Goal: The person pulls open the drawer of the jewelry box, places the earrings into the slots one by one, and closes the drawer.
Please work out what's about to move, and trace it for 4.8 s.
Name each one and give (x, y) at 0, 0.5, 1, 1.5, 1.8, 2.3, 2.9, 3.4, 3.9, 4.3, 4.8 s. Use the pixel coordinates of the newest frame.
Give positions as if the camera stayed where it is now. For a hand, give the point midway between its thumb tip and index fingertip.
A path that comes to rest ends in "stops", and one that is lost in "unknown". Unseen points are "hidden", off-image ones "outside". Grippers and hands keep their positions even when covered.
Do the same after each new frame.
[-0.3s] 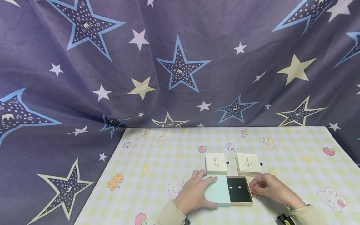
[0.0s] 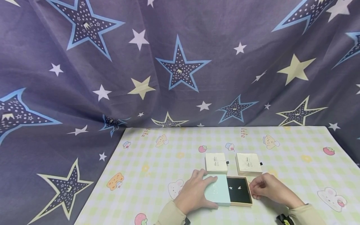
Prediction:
mint green jewelry box with sliding drawer: (224, 190) (223, 190) (221, 190) (219, 190) (217, 190) (217, 190) (217, 190) (217, 190) (217, 190) (216, 189) (202, 178)
left hand: (213, 190) (213, 190) (213, 191) (213, 191) (213, 191) (213, 191) (213, 190) (213, 190) (214, 190) (212, 190) (199, 178)
right hand: (245, 190) (241, 191) (235, 191) (228, 189) (225, 189) (224, 183) (219, 188) (219, 189) (220, 189) (218, 189) (206, 177)

